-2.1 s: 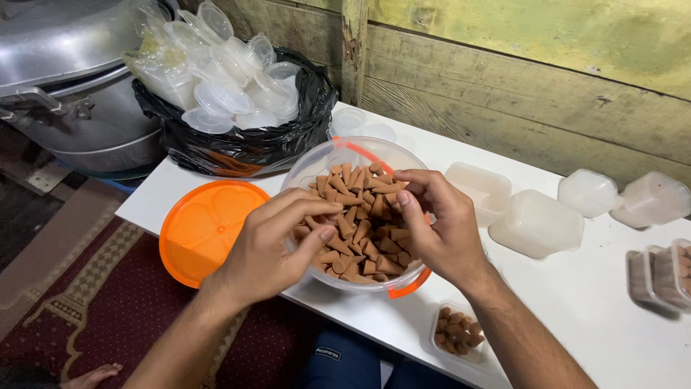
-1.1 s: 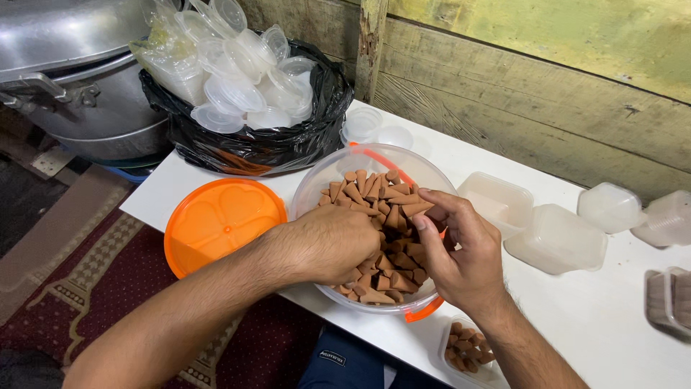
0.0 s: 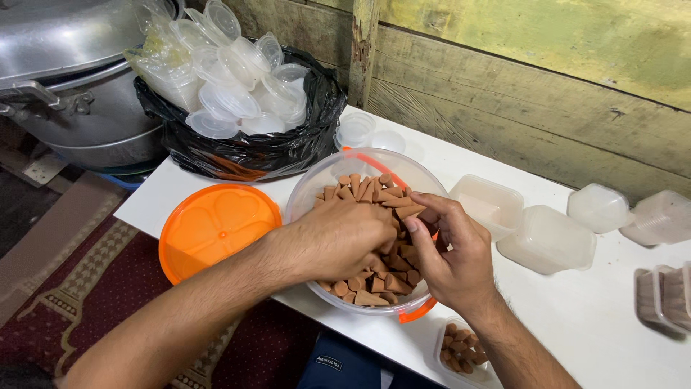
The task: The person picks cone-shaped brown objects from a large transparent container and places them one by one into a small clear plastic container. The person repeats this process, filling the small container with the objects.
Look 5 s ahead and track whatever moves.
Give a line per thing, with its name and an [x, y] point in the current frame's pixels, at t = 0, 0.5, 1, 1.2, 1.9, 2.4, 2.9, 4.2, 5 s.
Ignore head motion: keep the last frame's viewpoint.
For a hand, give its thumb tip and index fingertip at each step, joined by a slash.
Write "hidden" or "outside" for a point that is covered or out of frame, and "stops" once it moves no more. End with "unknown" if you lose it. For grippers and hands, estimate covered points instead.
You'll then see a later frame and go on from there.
brown cone: hidden hidden hidden hidden [417, 221] [519, 325] [494, 376] [479, 360] [487, 363]
left hand: [374, 258]/[379, 245] [384, 262]/[379, 255] [388, 273]/[373, 255] [389, 270]/[377, 254] [394, 255]/[396, 235] [512, 350]/[524, 329] outside/[497, 335] [449, 377]/[478, 321] [445, 375]/[475, 321]
right hand: [414, 219]/[415, 194] [414, 218]/[414, 194] [415, 219]/[413, 194] [416, 219]/[415, 195] [428, 261]/[431, 223] [526, 336]/[515, 319] outside/[506, 385] [493, 383]/[486, 376] [523, 374]/[513, 368]

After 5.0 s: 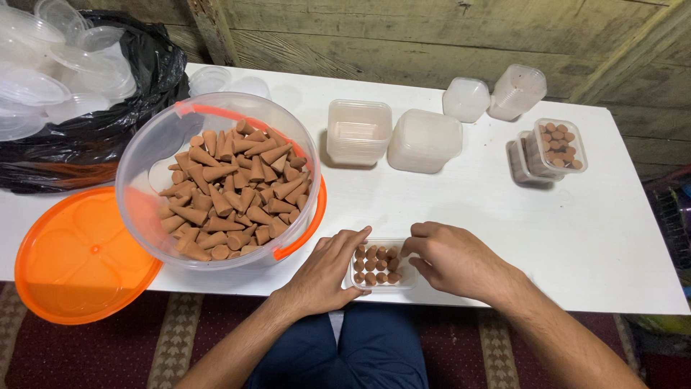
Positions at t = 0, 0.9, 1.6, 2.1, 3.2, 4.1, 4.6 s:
brown cone: hidden hidden hidden hidden [386, 233] [404, 256] [401, 253]
left hand: [361, 289]/[371, 232] [262, 263]/[250, 223] [209, 179]/[213, 186] [219, 207]/[228, 194] [375, 230]/[368, 220] [369, 298]/[374, 236] [377, 301]/[374, 235]
right hand: [417, 260]/[410, 259] [301, 166]/[291, 160] [271, 151]/[255, 141] [272, 157]/[257, 145] [396, 245]/[402, 230] [413, 262]/[411, 261] [419, 260]/[415, 267]

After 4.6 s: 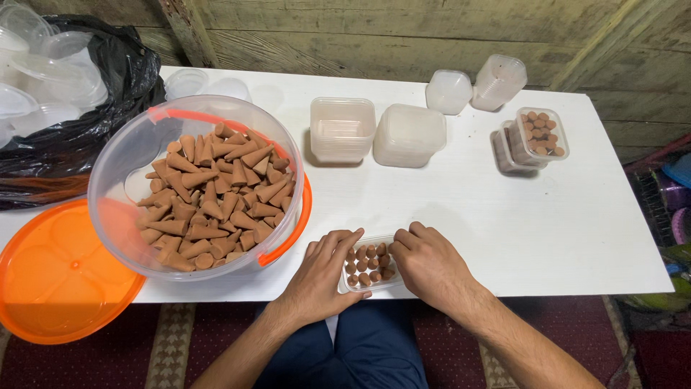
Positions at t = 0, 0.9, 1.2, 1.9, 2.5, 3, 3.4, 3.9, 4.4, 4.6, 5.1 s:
brown cone: hidden hidden hidden hidden hidden hidden hidden [191, 178] [256, 184] [325, 185] [405, 222]
left hand: [369, 298]/[363, 232] [368, 298]/[364, 233] [367, 298]/[363, 232] [373, 337]/[373, 253] [204, 235]/[215, 215] [195, 211]/[203, 199] [216, 217]/[217, 209] [188, 188]/[188, 179] [246, 190]/[254, 185] [301, 198]/[309, 197] [384, 229]/[391, 230]
right hand: [410, 254]/[405, 262] [395, 244]/[400, 246] [396, 246]/[403, 245] [382, 235]/[381, 221] [248, 172]/[234, 164] [237, 169]/[224, 157] [240, 170]/[225, 163] [238, 168]/[220, 162] [292, 186]/[288, 169] [347, 194]/[342, 174] [415, 228]/[415, 217]

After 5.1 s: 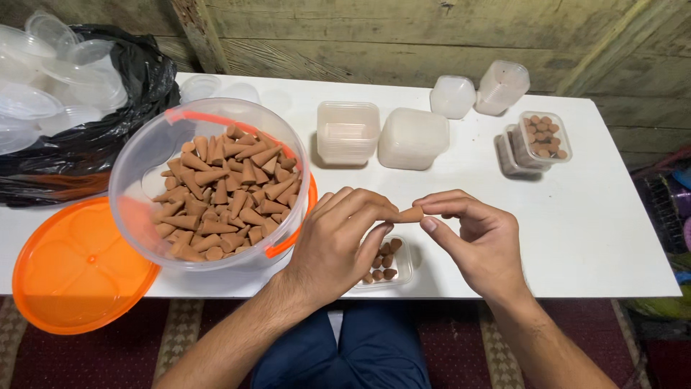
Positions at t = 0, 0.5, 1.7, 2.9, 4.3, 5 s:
brown cone: [408, 215] [405, 256] [398, 261] stops
left hand: [388, 222]/[395, 222] [373, 299]/[388, 229] [375, 305]/[383, 231] [373, 305]/[382, 230] [288, 247]/[290, 210] [181, 183]/[181, 167]
right hand: [418, 222]/[418, 211] [417, 260]/[411, 257] [402, 261]/[405, 266] [407, 259]/[405, 258] [299, 194]/[292, 193] [244, 152]/[222, 144]

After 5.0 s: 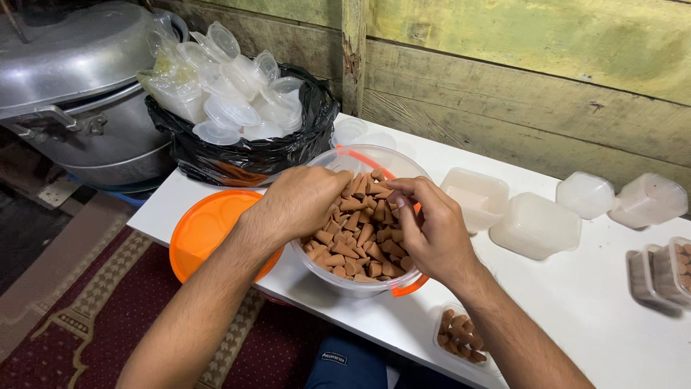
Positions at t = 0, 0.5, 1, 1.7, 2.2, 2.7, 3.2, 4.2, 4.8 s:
brown cone: hidden [370, 192] [463, 255] [514, 335] [510, 355] [497, 357] [486, 356] stops
left hand: [332, 204]/[337, 191] [357, 208]/[370, 186] [456, 265]/[464, 263] [502, 357]/[518, 331] [456, 373]/[480, 308] [457, 378]/[478, 308] [452, 370]/[479, 308] stops
right hand: [401, 198]/[388, 186] [404, 197]/[393, 186] [484, 266]/[482, 254] [525, 345]/[530, 335] [524, 372]/[508, 352] [519, 371]/[495, 354] [498, 358]/[495, 360] [489, 362]/[494, 362] [493, 362]/[492, 362]

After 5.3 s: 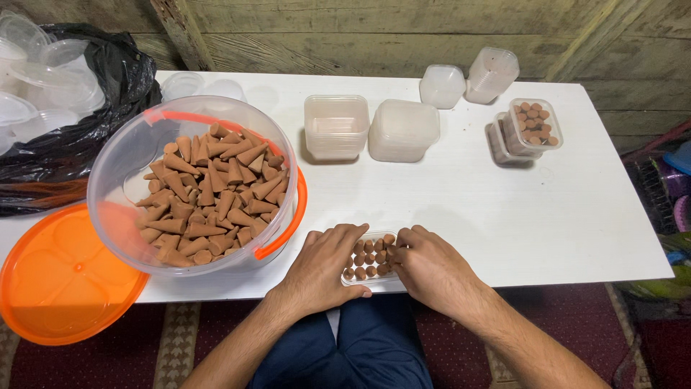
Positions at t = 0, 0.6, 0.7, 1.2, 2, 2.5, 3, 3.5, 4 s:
brown cone: hidden hidden hidden hidden hidden hidden [309, 217] [398, 225] [383, 240]
left hand: [360, 295]/[368, 228] [375, 292]/[366, 225] [373, 289]/[368, 234] [271, 254]/[267, 221] [154, 195]/[160, 170] [157, 191]/[158, 165] [278, 214]/[281, 236] [379, 233]/[373, 237] [370, 279]/[367, 224]
right hand: [399, 266]/[398, 263] [400, 252]/[398, 240] [393, 251]/[389, 235] [290, 200]/[276, 186] [248, 157]/[220, 149] [252, 158]/[221, 150] [334, 209]/[315, 209] [417, 225]/[406, 211] [396, 244]/[388, 231]

